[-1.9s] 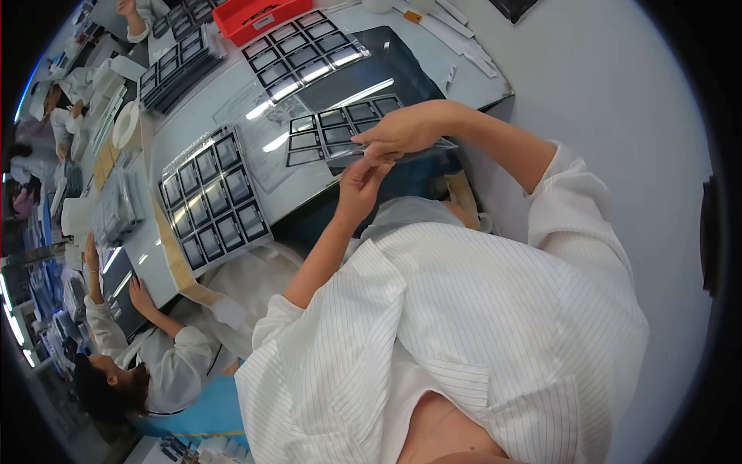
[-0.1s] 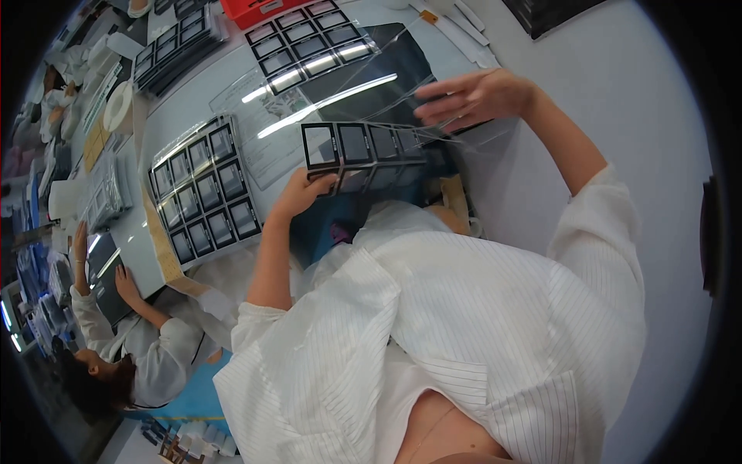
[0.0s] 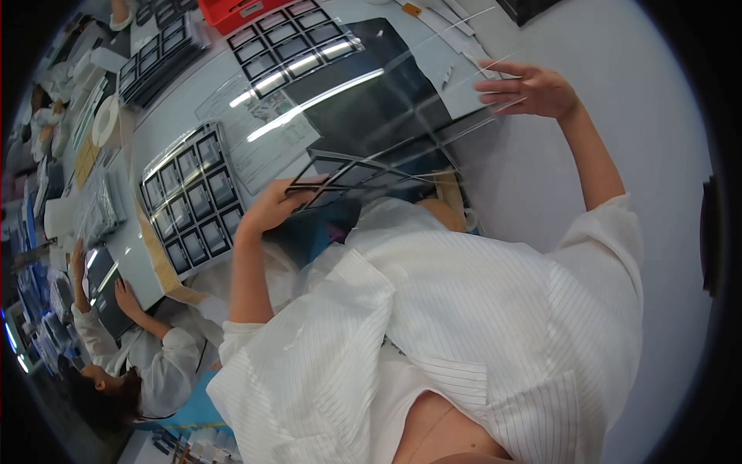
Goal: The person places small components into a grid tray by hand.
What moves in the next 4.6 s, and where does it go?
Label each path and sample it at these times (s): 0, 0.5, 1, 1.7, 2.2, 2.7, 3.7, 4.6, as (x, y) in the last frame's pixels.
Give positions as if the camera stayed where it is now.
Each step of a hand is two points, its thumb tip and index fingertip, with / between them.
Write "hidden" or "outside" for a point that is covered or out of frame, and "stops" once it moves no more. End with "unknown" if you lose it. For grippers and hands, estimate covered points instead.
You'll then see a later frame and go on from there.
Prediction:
clear sheet printed with black frames: (365, 176) (303, 149) (318, 129) (294, 56) (289, 53) (289, 53) (296, 53) (289, 49)
left hand: (310, 198)/(320, 180) (291, 155)/(294, 125) (296, 124)/(304, 91) (253, 105)/(262, 115) (253, 92)/(252, 106) (253, 92)/(246, 108) (255, 102)/(245, 100) (245, 102)/(244, 105)
right hand: (528, 89)/(483, 66) (510, 236)/(512, 214) (400, 208)/(379, 216) (333, 19)/(337, 21) (321, 21)/(324, 23) (318, 22)/(327, 22) (351, 44)/(364, 45) (325, 42)/(327, 28)

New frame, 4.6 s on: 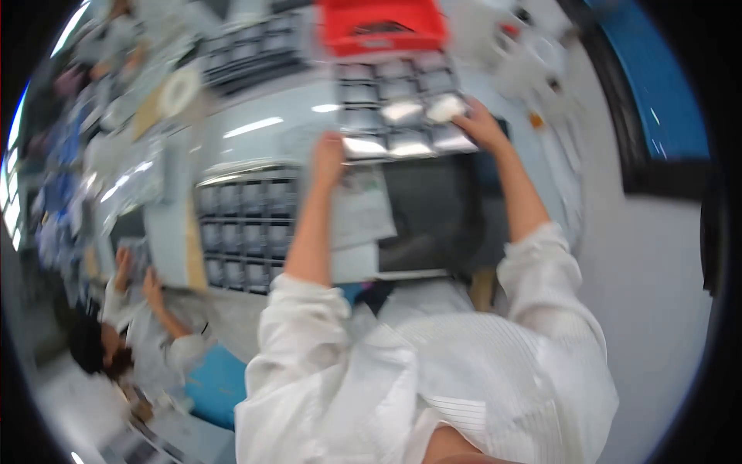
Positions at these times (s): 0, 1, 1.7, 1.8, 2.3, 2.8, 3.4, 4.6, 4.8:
clear sheet printed with black frames: (401, 107) (409, 264) (406, 266) (406, 266) (404, 268) (401, 270) (399, 270) (406, 268) (406, 270)
thin stack of black-framed clear sheets: (401, 108) (409, 265) (406, 266) (406, 266) (404, 267) (402, 268) (401, 267) (407, 267) (407, 269)
small metal cutting blade: hidden (526, 203) (374, 284) (357, 283) (350, 284) (347, 282) (348, 280) (441, 262) (491, 243)
left hand: (336, 146)/(334, 147) (360, 289)/(365, 296) (361, 280)/(371, 278) (362, 281)/(371, 279) (361, 279)/(372, 278) (361, 279)/(372, 278) (362, 280)/(372, 275) (363, 280)/(374, 282) (362, 283)/(373, 286)
right hand: (441, 116)/(447, 97) (534, 203)/(537, 200) (385, 273)/(382, 269) (376, 276)/(372, 272) (367, 277)/(362, 273) (364, 276)/(358, 273) (366, 276)/(361, 272) (456, 265)/(451, 260) (502, 248)/(501, 246)

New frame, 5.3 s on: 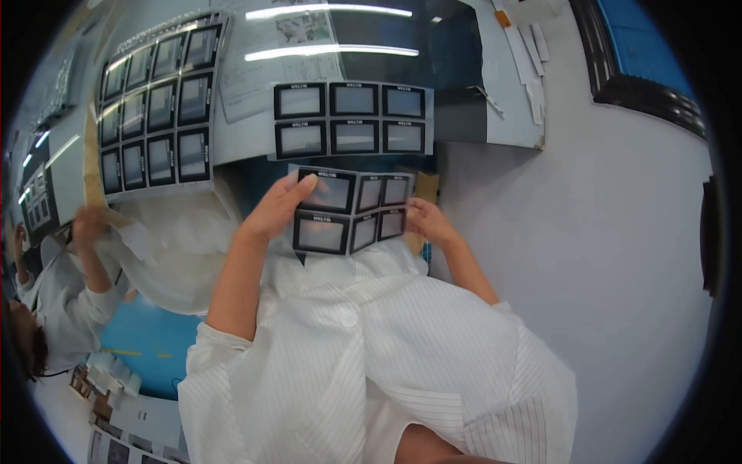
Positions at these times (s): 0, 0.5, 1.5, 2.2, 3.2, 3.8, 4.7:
clear sheet printed with black frames: (351, 209) (347, 114) hidden hidden hidden hidden hidden
thin stack of black-framed clear sheets: (351, 119) (348, 114) hidden outside hidden hidden hidden
clear sheet printed with black frames: (156, 110) (156, 110) (156, 110) (156, 110) (156, 110) (153, 108) (283, 39)
left hand: (313, 175)/(321, 187) (277, 125)/(257, 127) unknown
right hand: (411, 210)/(407, 204) (417, 123)/(436, 123) unknown

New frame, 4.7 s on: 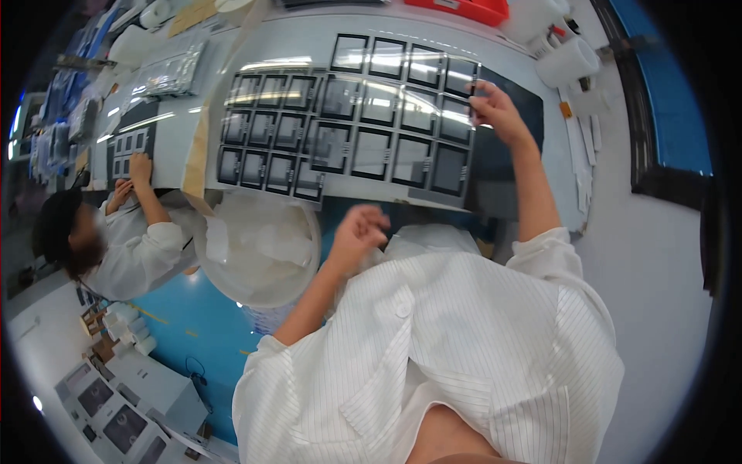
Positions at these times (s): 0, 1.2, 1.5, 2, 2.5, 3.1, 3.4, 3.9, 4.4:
clear sheet printed with black frames: (394, 116) (465, 144) (456, 137) (457, 145) (449, 143) (447, 169) (447, 168) (448, 185) (440, 191)
clear plastic film trim: hidden hidden hidden hidden hidden (423, 174) (420, 168) (433, 161) (473, 224)
left hand: (382, 240)/(380, 230) (424, 168)/(426, 171) (421, 156)/(425, 160) (416, 156)/(421, 160) (417, 154)/(421, 153) (399, 195)/(407, 190) (432, 208)/(434, 199) (429, 213)/(433, 212) (395, 204)/(397, 198)
right hand: (468, 101)/(462, 90) (434, 174)/(437, 148) (433, 163)/(435, 143) (433, 175)/(435, 142) (426, 163)/(433, 145) (427, 188)/(425, 167) (419, 188)/(420, 168) (443, 160)/(439, 147) (442, 218)/(422, 184)

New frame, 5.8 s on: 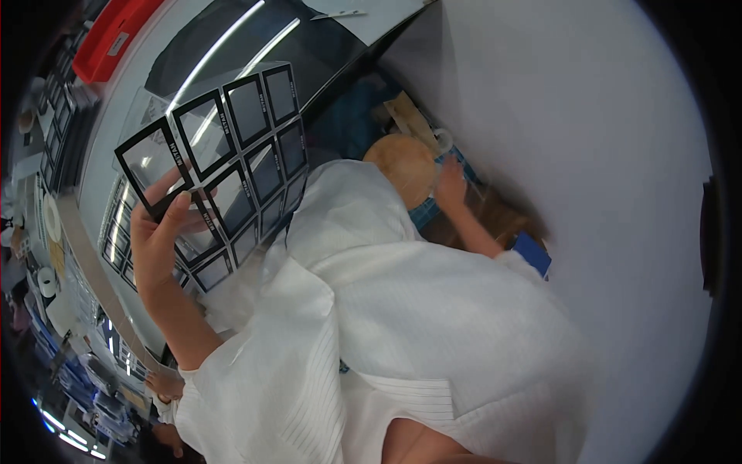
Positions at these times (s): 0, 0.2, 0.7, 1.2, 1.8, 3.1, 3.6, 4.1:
clear sheet printed with black frames: (226, 174) (208, 192) (187, 98) (194, 52) (191, 59) stops
clear sheet printed with black frames: (122, 232) (122, 232) (122, 232) (122, 232) (139, 277) (219, 241) (234, 229) (255, 222)
clear plastic film trim: hidden hidden hidden hidden hidden (265, 152) (258, 141) (314, 192)
left hand: (183, 191)/(185, 167) (178, 199)/(179, 172) (165, 167)/(168, 152) (202, 80)/(223, 80) (239, 253)/(250, 255) (286, 194)/(292, 188) (297, 195)/(300, 189) (269, 200)/(275, 193)
right hand: (441, 180)/(447, 159) (403, 190)/(413, 169) (285, 49)/(273, 47) (212, 2)/outside (150, 198)/(162, 186) (266, 169)/(252, 135) (255, 145)/(268, 127) (323, 186)/(278, 158)

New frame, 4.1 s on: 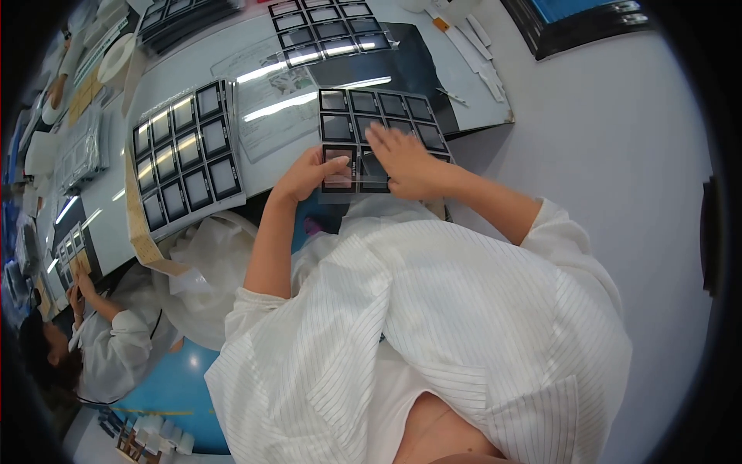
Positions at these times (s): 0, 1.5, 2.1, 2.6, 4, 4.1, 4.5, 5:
clear sheet printed with black frames: (380, 139) (378, 145) (367, 149) (372, 145) (352, 146) (343, 147) (336, 145) (328, 148)
clear plastic film trim: (388, 174) (400, 145) (404, 135) (422, 127) (435, 96) (469, 91) hidden hidden
left hand: (344, 162)/(346, 162) (344, 164)/(347, 156) (331, 175)/(332, 169) (337, 152)/(338, 145) (310, 143)/(318, 146) (301, 143)/(308, 146) (289, 143)/(295, 147) (277, 144)/(284, 149)
right hand: (398, 173)/(376, 130) (410, 144)/(364, 135) (397, 131)/(358, 141) (420, 123)/(379, 132) (500, 95)/(464, 97) (521, 101)/(487, 98) (603, 193)/(584, 178) (425, 255)/(444, 248)

